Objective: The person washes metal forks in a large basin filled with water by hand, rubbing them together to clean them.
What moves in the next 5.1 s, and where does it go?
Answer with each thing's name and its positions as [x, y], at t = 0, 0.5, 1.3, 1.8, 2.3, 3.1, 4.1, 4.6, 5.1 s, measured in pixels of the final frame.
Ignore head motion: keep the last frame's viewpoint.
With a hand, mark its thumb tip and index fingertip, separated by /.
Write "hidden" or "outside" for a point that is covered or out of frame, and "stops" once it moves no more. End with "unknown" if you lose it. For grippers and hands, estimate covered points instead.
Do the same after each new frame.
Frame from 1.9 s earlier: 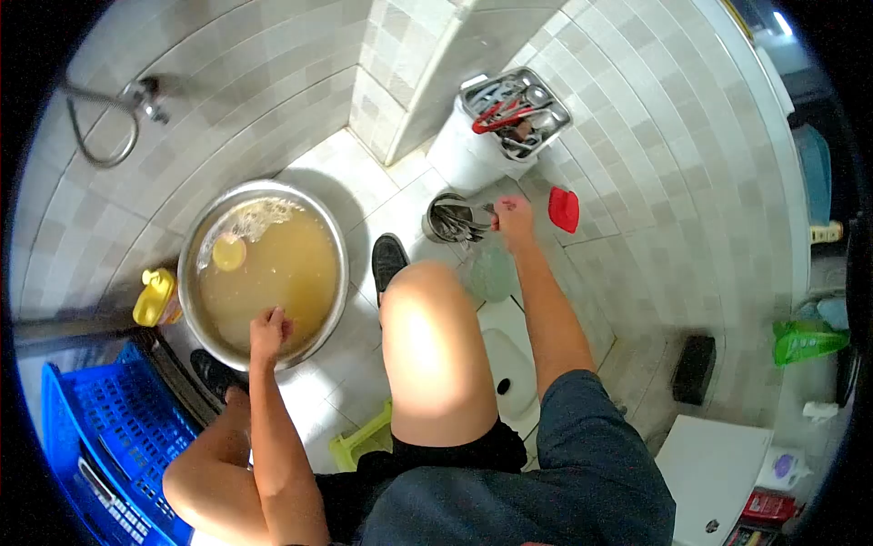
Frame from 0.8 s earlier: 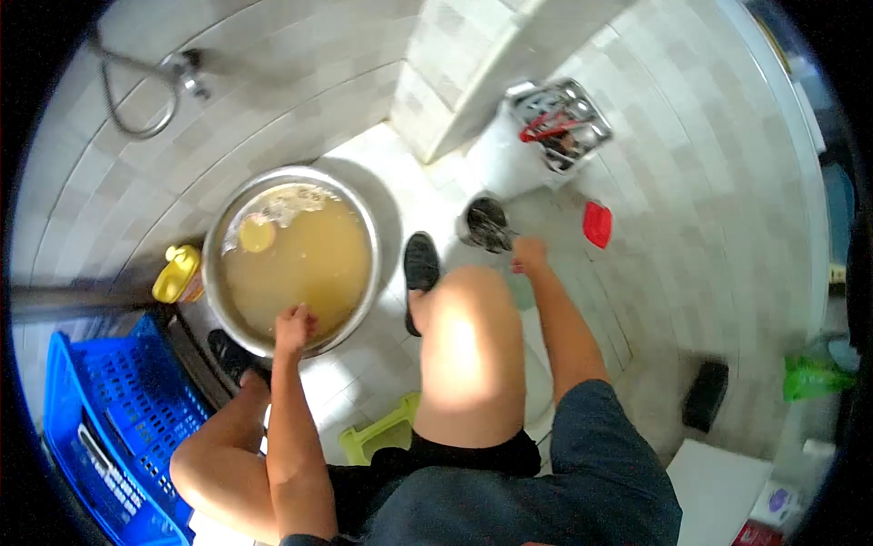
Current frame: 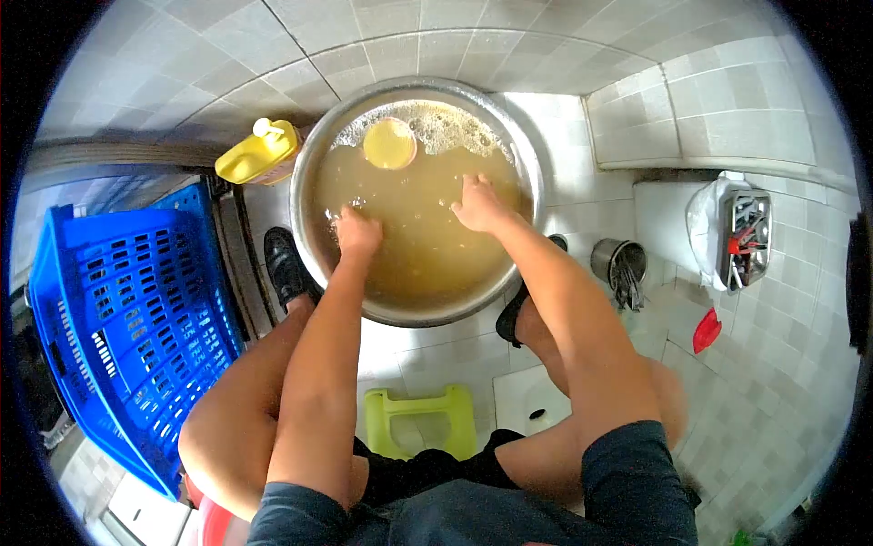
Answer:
bunch of metal forks: hidden hidden hidden [417, 231] [422, 239] [416, 241] [409, 250] [427, 240] [423, 252]
left hand: [373, 219]/[349, 209] [388, 219]/[381, 217] [405, 246]/[407, 243] [408, 238]/[401, 233] [395, 239]/[388, 231] [410, 234]/[416, 238] [404, 231]/[406, 243] [422, 240]/[428, 259] [418, 242]/[429, 251]
right hand: [455, 197]/[468, 174] [443, 199]/[450, 196] [425, 229]/[429, 224] [423, 237]/[417, 234] [428, 246]/[422, 246] [422, 255]/[420, 264] [418, 246]/[423, 256] [424, 225]/[424, 236] [424, 223]/[424, 231]

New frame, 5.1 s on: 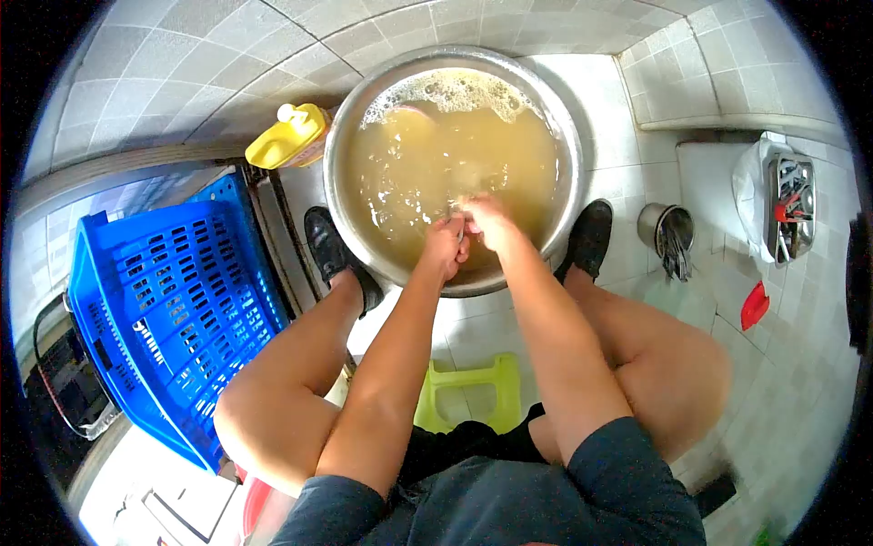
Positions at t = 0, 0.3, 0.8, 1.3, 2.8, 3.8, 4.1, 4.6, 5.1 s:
bunch of metal forks: [464, 221] [470, 213] [470, 209] [471, 210] [451, 221] [461, 197] [468, 195] [468, 199] [459, 211]
left hand: [458, 211]/[469, 220] [465, 220]/[476, 231] [465, 211]/[473, 228] [469, 214]/[477, 231] [428, 188]/[433, 199] [432, 182]/[434, 190] [375, 157]/[385, 168] [449, 190]/[453, 193] [446, 183]/[445, 183]
right hand: [462, 192]/[463, 200] [476, 178]/[468, 196] [460, 190]/[458, 198] [483, 160]/[482, 169] [445, 211]/[443, 221] [452, 205]/[459, 216] [460, 205]/[466, 214] [458, 205]/[457, 211] [452, 209]/[453, 226]

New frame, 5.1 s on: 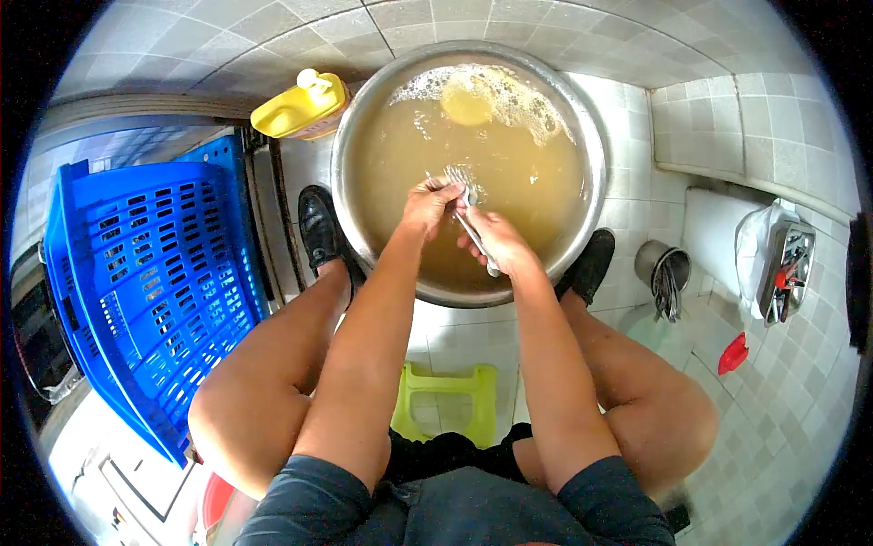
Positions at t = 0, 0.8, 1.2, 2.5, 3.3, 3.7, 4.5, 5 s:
bunch of metal forks: [471, 218] [464, 228] [478, 226] [453, 217] [469, 199] [476, 192] [466, 203] [466, 207]
left hand: [463, 187]/[461, 187] [466, 183]/[465, 186] [468, 183]/[464, 190] [434, 166]/[442, 175] [451, 173]/[454, 176] [453, 173]/[454, 186] [446, 167]/[449, 160] [430, 166]/[430, 166]
right hand: [465, 216]/[462, 233] [472, 211]/[462, 221] [478, 201]/[471, 212] [456, 218]/[455, 224] [468, 206]/[465, 214] [474, 199]/[475, 208] [464, 209]/[465, 219] [470, 214]/[472, 223]

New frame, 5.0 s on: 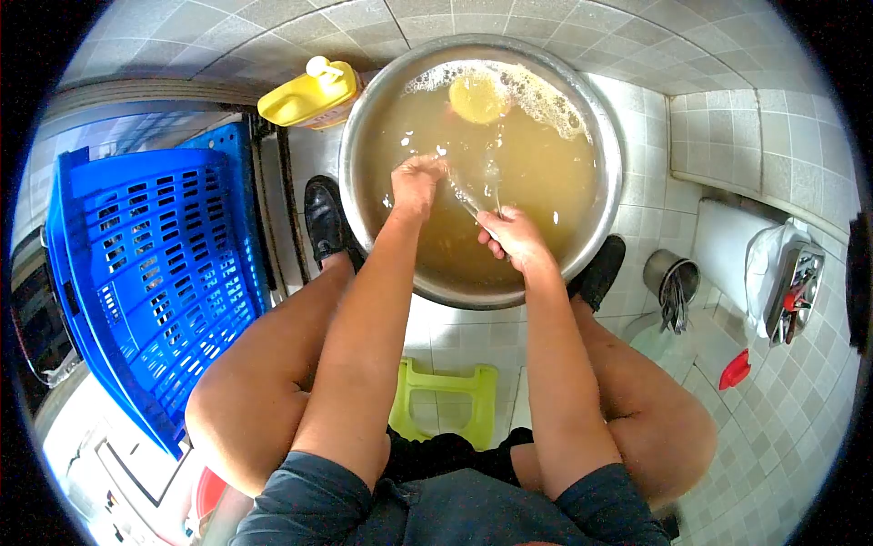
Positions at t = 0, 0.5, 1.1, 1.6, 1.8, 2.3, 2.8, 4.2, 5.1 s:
bunch of metal forks: [477, 206] [480, 205] [487, 202] [496, 198] [494, 200] [481, 204] [480, 199] [490, 204] [486, 206]
left hand: [442, 162]/[442, 161] [459, 171]/[460, 182] [454, 178]/[451, 180] [453, 170]/[429, 176] [465, 165]/[438, 153] [448, 152]/[433, 173] [489, 189]/[494, 199] [506, 217]/[503, 229] [478, 198]/[482, 223]
right hand: [481, 213]/[483, 223] [480, 211]/[476, 222] [488, 210]/[489, 219] [488, 206]/[492, 217] [488, 210]/[490, 221] [482, 217]/[484, 226] [477, 207]/[472, 217] [519, 184]/[509, 189] [510, 172]/[499, 179]

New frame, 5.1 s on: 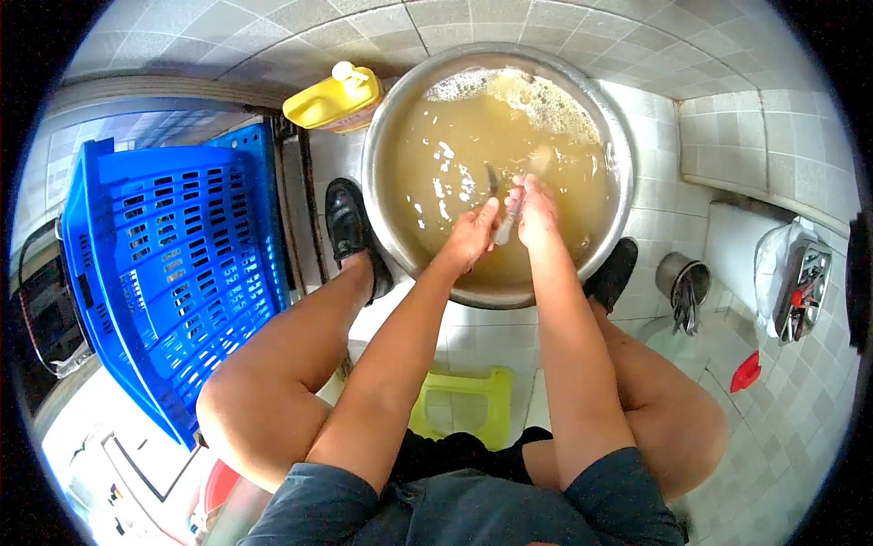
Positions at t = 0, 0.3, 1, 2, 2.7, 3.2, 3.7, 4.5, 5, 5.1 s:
bunch of metal forks: [503, 209] [491, 202] [488, 208] [490, 201] [484, 196] [488, 195] [484, 212] [498, 185] [582, 274] [589, 313]
left hand: [496, 200]/[500, 225] [481, 198]/[495, 204] [484, 192]/[496, 194] [484, 184]/[496, 183] [480, 183]/[481, 184] [493, 189]/[493, 193] [483, 185]/[480, 187] [513, 180]/[525, 172] [632, 333]/[620, 311] [620, 371]/[617, 341]
right hand: [526, 176]/[516, 183] [504, 186]/[494, 194] [484, 208]/[482, 210] [489, 201]/[479, 202] [489, 200]/[493, 190] [492, 212]/[496, 202] [489, 207]/[477, 213] [486, 198]/[483, 195] [558, 280]/[540, 267] [575, 311]/[546, 306]

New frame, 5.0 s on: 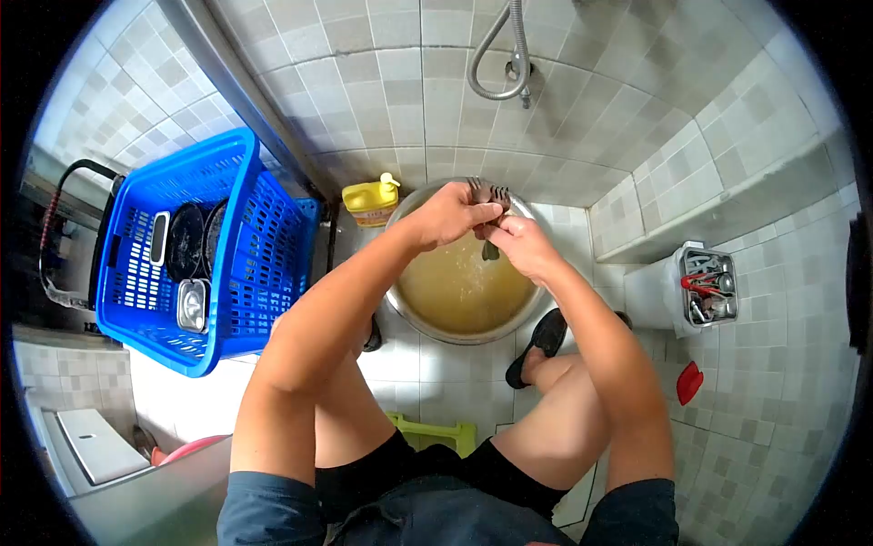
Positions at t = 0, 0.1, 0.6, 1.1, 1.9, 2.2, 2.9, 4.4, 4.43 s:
bunch of metal forks: [491, 216] [492, 216] [481, 207] [494, 199] [498, 204] [510, 205] [530, 182] [547, 197] [543, 196]
left hand: [501, 208]/[502, 217] [495, 204]/[500, 215] [491, 197]/[499, 207] [506, 194]/[502, 196] [505, 174]/[500, 195] [491, 178]/[488, 184] [497, 218]/[511, 196] [503, 237]/[493, 238] [494, 236]/[484, 233]
right hand: [486, 229]/[481, 236] [491, 228]/[484, 239] [480, 215]/[468, 226] [499, 210]/[485, 218] [491, 221]/[484, 233] [501, 215]/[493, 225] [525, 176]/[509, 176] [543, 165]/[525, 175] [538, 166]/[521, 177]

